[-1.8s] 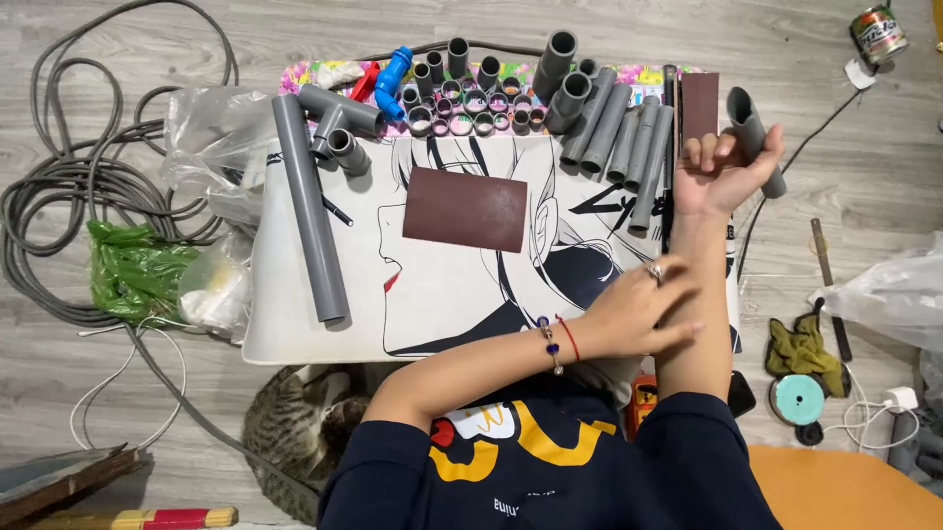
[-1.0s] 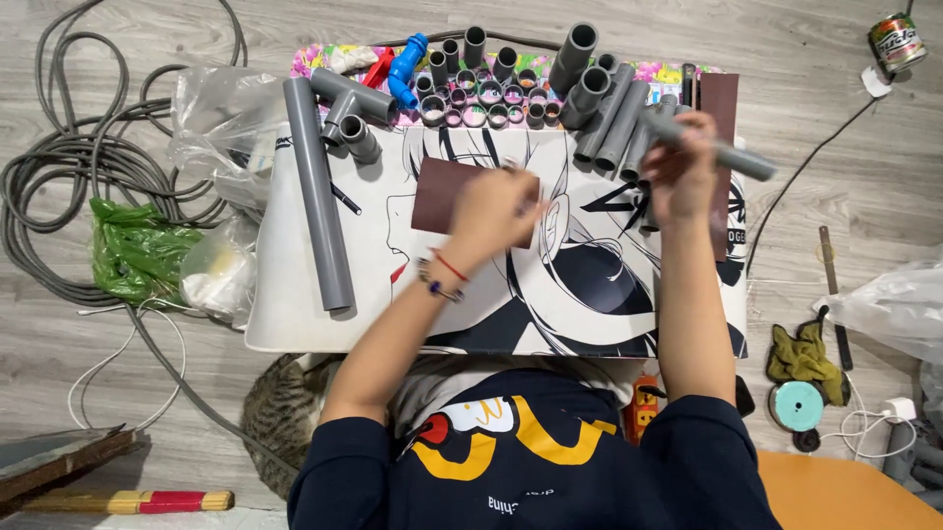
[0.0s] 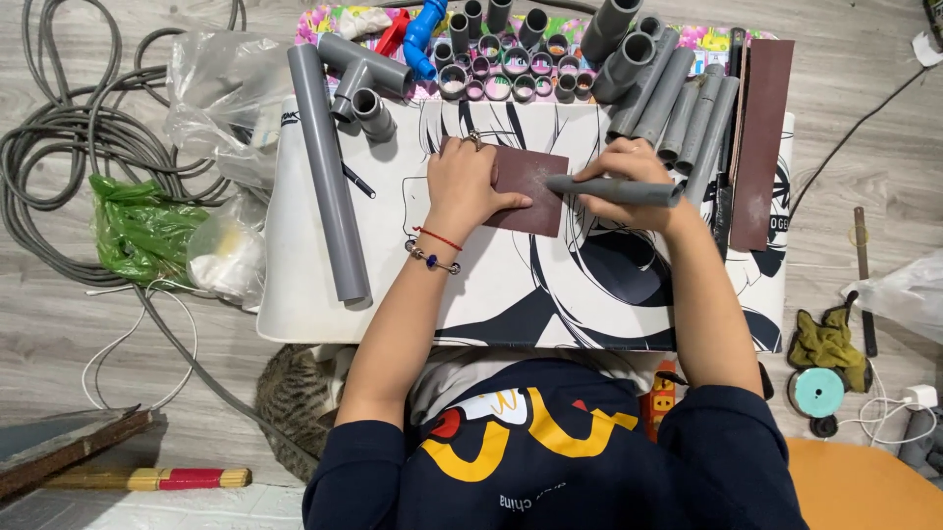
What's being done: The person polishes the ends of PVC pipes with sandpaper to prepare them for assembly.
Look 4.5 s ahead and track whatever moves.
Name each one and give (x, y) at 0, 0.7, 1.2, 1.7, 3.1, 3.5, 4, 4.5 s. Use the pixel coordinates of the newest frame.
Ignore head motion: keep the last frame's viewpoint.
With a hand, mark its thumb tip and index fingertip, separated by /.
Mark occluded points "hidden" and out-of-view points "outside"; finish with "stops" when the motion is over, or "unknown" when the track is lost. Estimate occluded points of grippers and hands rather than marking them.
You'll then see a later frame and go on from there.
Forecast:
grey PVC pipe with angled tip: (614, 190) (622, 174) (591, 185) (595, 174) (641, 165) (603, 195) (607, 178) (587, 190)
right hand: (576, 198)/(581, 183) (586, 167)/(597, 150) (554, 181)/(557, 164) (567, 165)/(569, 146) (604, 156)/(611, 143) (569, 187)/(564, 173) (586, 173)/(585, 150) (557, 174)/(556, 151)

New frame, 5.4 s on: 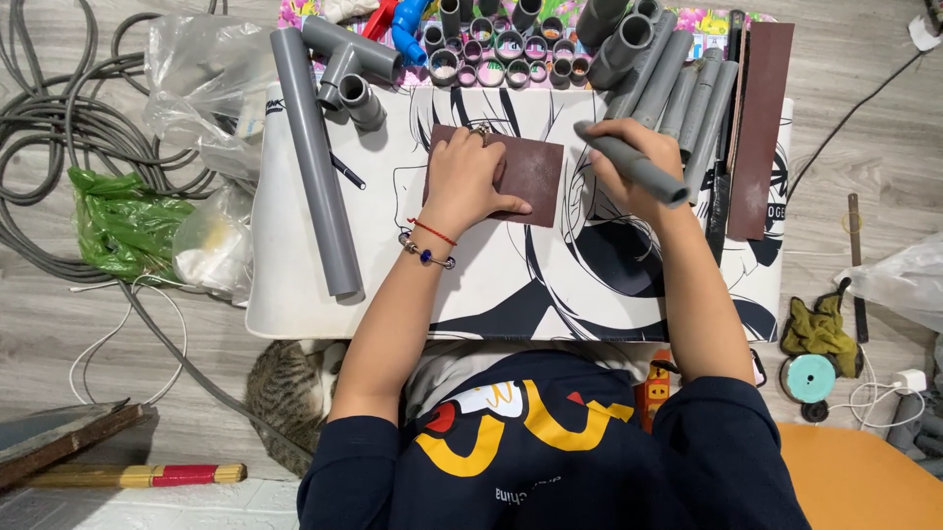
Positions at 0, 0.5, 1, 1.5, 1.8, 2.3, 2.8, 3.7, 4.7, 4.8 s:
grey PVC pipe with angled tip: (632, 162) (594, 207) (586, 196) (624, 168) (645, 154) (628, 156) (634, 150) (655, 144) (593, 193) (588, 193)
left hand: (523, 211)/(490, 179) (522, 210)/(489, 177) (522, 211)/(490, 178) (521, 212)/(489, 180) (573, 220)/(540, 172) (593, 214)/(555, 173) (573, 175)/(560, 175) (547, 148)/(528, 152) (540, 209)/(515, 173) (541, 209)/(516, 175)
right hand: (592, 150)/(588, 132) (551, 197)/(565, 180) (546, 183)/(559, 176) (562, 171)/(565, 170) (599, 153)/(594, 167) (584, 152)/(578, 168) (595, 145)/(584, 163) (617, 137)/(602, 145) (553, 183)/(559, 163) (548, 178)/(556, 158)

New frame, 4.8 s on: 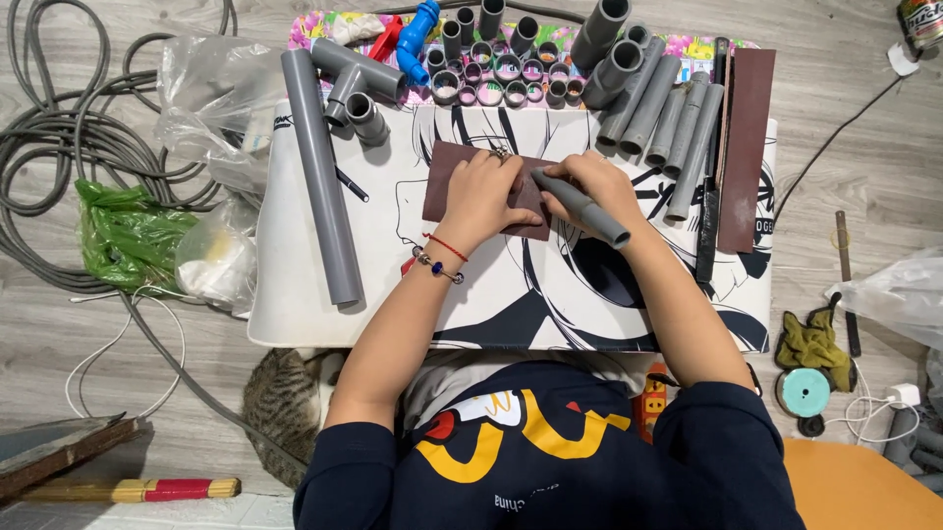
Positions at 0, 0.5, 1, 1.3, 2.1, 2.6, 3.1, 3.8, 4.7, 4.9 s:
grey PVC pipe with angled tip: (581, 208) (609, 190) (618, 180) (613, 181) (603, 192) (614, 179) (624, 175) (613, 179) (608, 187) (603, 191)
left hand: (536, 223)/(512, 190) (538, 201)/(525, 171) (534, 174)/(530, 170) (534, 172)/(530, 171) (529, 175)/(525, 175) (524, 166)/(523, 167) (514, 151)/(501, 159) (539, 158)/(525, 165) (533, 148)/(522, 170) (535, 147)/(521, 164)
right hand: (543, 193)/(550, 175) (556, 187)/(554, 171) (564, 181)/(564, 162) (561, 184)/(560, 163) (553, 185)/(553, 169) (562, 181)/(559, 161) (565, 175)/(568, 157) (562, 178)/(561, 159) (565, 186)/(566, 158) (564, 187)/(561, 164)

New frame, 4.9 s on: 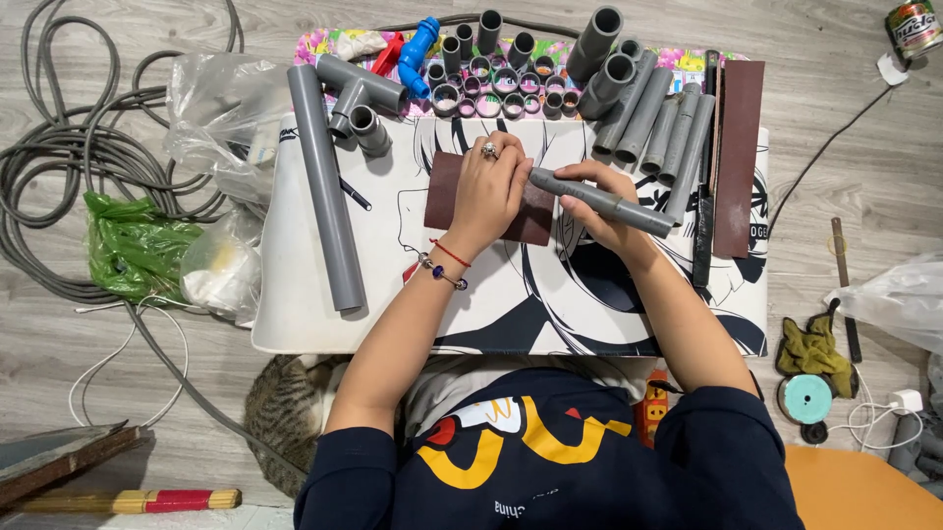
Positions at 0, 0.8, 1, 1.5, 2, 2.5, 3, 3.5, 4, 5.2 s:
grey PVC pipe with angled tip: (600, 200) (601, 201) (601, 202) (596, 205) (594, 207) (580, 211) (592, 215) (590, 208) (596, 216) (585, 214)
left hand: (533, 159)/(519, 175) (535, 166)/(528, 174) (535, 167)/(529, 173) (532, 169)/(526, 176) (532, 171)/(520, 179) (514, 175)/(500, 180) (518, 184)/(500, 182) stops
right hand: (562, 197)/(559, 175) (564, 196)/(561, 174) (562, 196)/(561, 174) (558, 199)/(556, 175) (554, 200)/(552, 178) (542, 204)/(542, 182) (549, 214)/(555, 198) (551, 203)/(555, 185) (557, 218)/(559, 203) (543, 210)/(546, 193)

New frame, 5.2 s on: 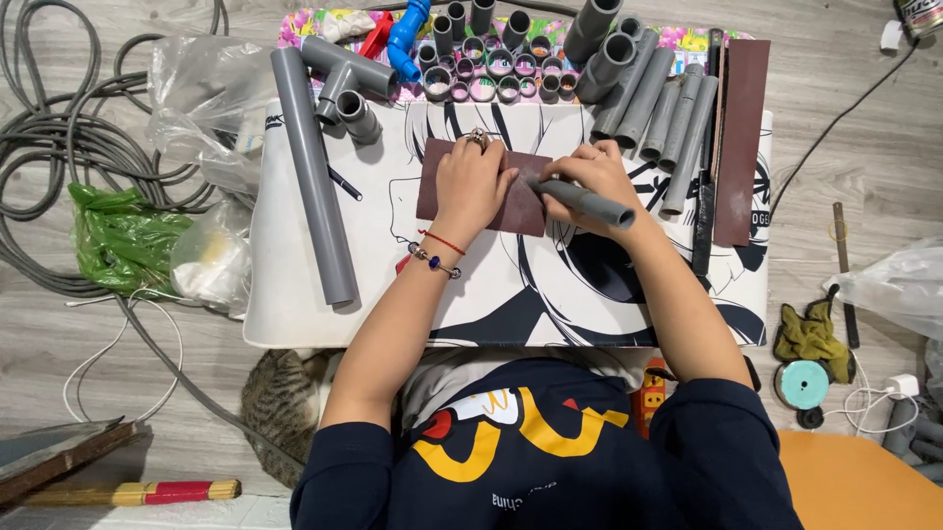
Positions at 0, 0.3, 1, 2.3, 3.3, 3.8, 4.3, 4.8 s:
grey PVC pipe with angled tip: (584, 200) (581, 198) (569, 204) (608, 197) (597, 191) (547, 179) (520, 145) (509, 144)
flat dark sanding file: (722, 112) (722, 112) (722, 112) (722, 112) (722, 112) (722, 112) (722, 112) (741, 96)
left hand: (514, 171)/(496, 171) (513, 172)/(495, 170) (512, 171)/(494, 170) (526, 147)/(514, 146) (525, 148)/(532, 149) (545, 181)/(546, 149) (519, 152)/(522, 131) (516, 156)/(517, 130)
right hand: (540, 196)/(543, 178) (540, 195)/(542, 178) (529, 191)/(532, 176) (557, 184)/(563, 164) (579, 145)/(576, 129) (574, 140)/(566, 112) (707, 124)/(727, 111) (738, 127)/(744, 112)

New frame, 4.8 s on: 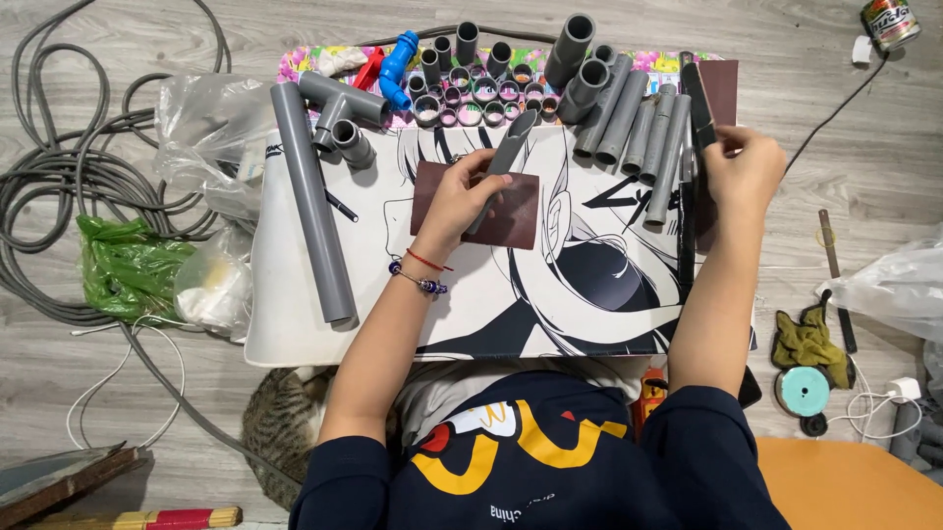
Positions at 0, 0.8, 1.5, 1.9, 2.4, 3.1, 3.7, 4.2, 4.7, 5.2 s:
grey PVC pipe with angled tip: (500, 169) (501, 171) (504, 162) (507, 184) (510, 185) (514, 182) (515, 177) stops
flat dark sanding file: (701, 118) (576, 146) (617, 108) (558, 171) (556, 168) (540, 175) (548, 165) (530, 175) (557, 148) (523, 155)
left hand: (506, 180)/(507, 156) (511, 187)/(517, 155) (511, 184)/(505, 152) (531, 192)/(524, 163) (525, 198)/(508, 177) (525, 196)/(513, 169) (527, 192)/(517, 167) (519, 194)/(507, 172) (521, 188)/(515, 159) (522, 187)/(514, 163)
right hand: (717, 147)/(722, 133) (592, 156)/(594, 141) (632, 132)/(623, 124) (558, 180)/(588, 185) (555, 175)/(599, 180) (546, 186)/(567, 185) (555, 179)/(574, 182) (538, 188)/(566, 193) (559, 166)/(586, 177) (550, 179)/(540, 152)

